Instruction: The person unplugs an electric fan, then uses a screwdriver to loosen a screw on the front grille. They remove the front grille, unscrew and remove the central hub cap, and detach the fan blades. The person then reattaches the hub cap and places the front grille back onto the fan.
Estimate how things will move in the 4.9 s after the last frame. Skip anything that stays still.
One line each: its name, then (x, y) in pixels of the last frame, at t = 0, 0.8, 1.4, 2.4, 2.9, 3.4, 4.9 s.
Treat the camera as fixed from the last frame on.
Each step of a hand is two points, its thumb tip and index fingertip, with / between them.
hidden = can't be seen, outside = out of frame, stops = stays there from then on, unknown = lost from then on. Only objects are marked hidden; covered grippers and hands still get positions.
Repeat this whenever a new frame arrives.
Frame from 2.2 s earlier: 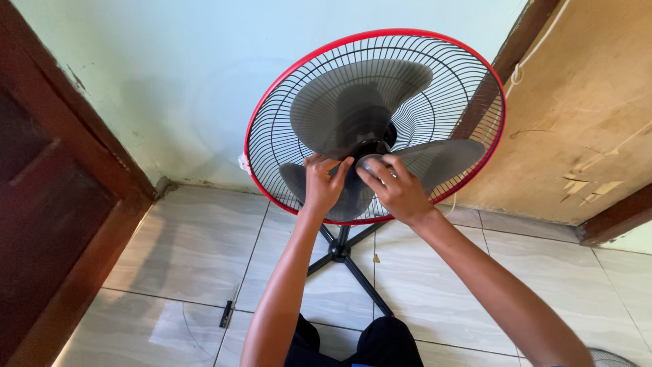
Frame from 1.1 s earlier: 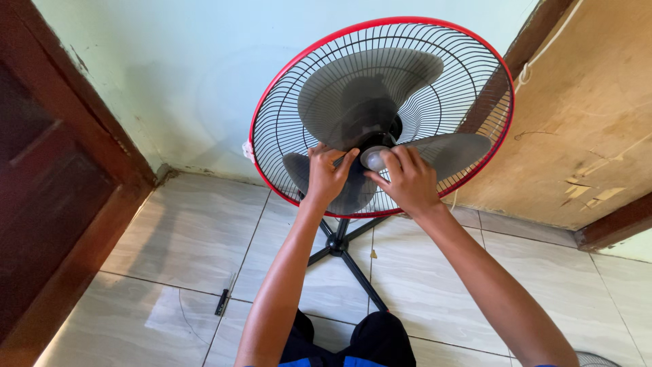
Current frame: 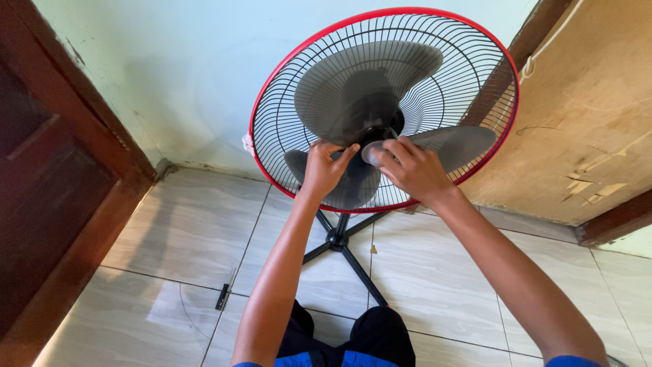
right hand: (381, 168)/(380, 154) (366, 166)/(386, 152) (371, 170)/(384, 155) (369, 170)/(390, 153) (369, 171)/(391, 156) (370, 171)/(389, 155) (379, 172)/(375, 158)

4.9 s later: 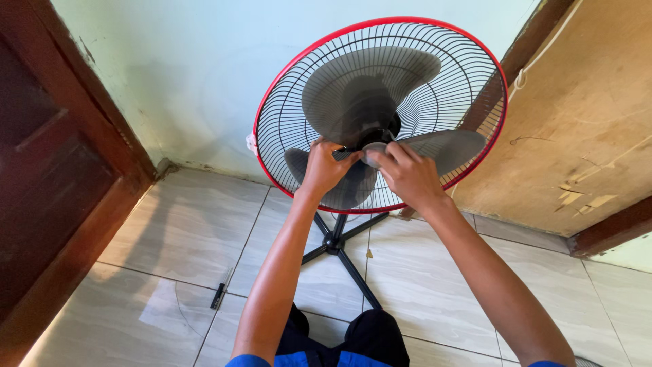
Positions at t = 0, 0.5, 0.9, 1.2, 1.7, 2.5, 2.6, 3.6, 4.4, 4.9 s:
right hand: (380, 171)/(376, 157) (380, 174)/(372, 159) (374, 178)/(382, 156) (371, 171)/(387, 158) (370, 174)/(384, 160) (372, 175)/(392, 160) (382, 176)/(381, 156) (372, 171)/(389, 153) (373, 171)/(368, 157) (374, 175)/(369, 152)

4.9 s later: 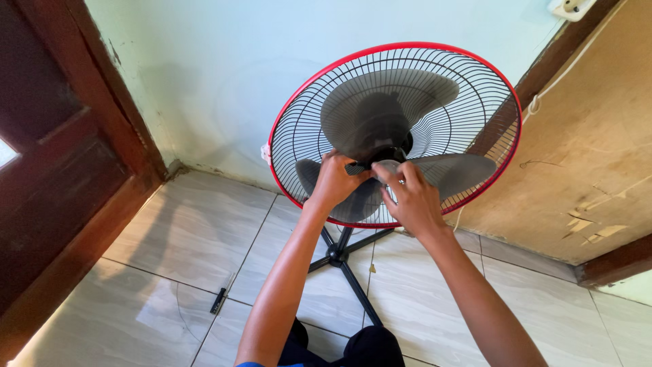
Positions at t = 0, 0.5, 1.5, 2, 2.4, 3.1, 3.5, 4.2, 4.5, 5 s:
right hand: (383, 190)/(380, 167) (377, 188)/(396, 164) (381, 187)/(389, 170) (392, 189)/(381, 170) (384, 193)/(387, 172) (384, 195)/(388, 174) (389, 193)/(391, 176) (387, 196)/(385, 180) (372, 190)/(399, 176) (384, 193)/(392, 175)

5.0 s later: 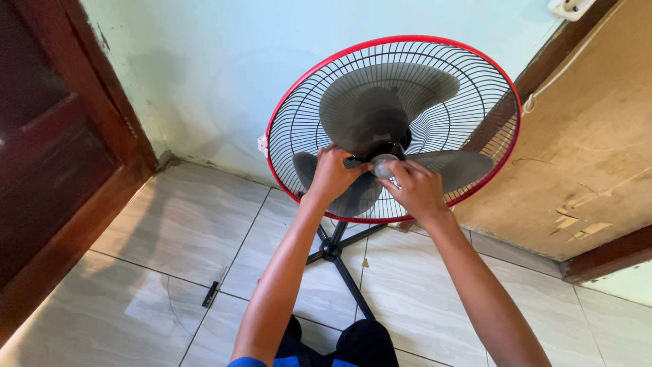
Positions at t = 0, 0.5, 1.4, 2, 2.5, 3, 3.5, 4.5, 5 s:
translucent white hub cap: (385, 166) (385, 168) (383, 174) (397, 201) (532, 304) outside outside outside outside
left hand: (372, 167)/(362, 155) (371, 168)/(365, 155) (372, 166)/(348, 145) (393, 199)/(387, 195) (547, 302)/(540, 298) outside outside outside outside
right hand: (379, 181)/(387, 163) (383, 183)/(386, 166) (374, 185)/(392, 175) (388, 212)/(406, 196) (547, 321)/(548, 308) outside outside outside outside

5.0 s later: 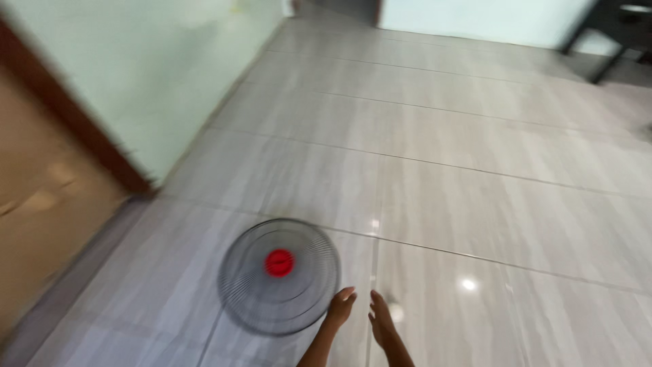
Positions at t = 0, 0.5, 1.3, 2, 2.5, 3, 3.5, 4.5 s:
left hand: (357, 291)/(355, 285) outside unknown
right hand: (376, 294)/(373, 288) outside unknown

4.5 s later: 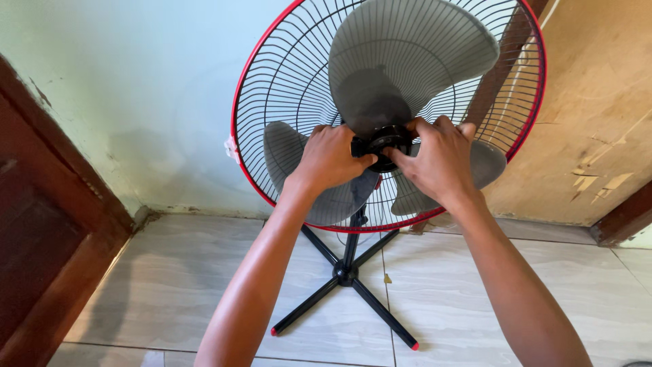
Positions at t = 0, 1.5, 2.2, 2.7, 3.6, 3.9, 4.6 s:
gray three-blade fan propeller: (385, 148) (383, 149) (384, 160) (398, 164) outside outside outside
left hand: (373, 161)/(367, 145) (376, 158)/(367, 127) (377, 173)/(370, 142) (391, 177)/(384, 140) outside outside outside
right hand: (386, 153)/(406, 132) (384, 156)/(406, 137) (384, 165)/(406, 147) (397, 172)/(418, 154) outside outside unknown

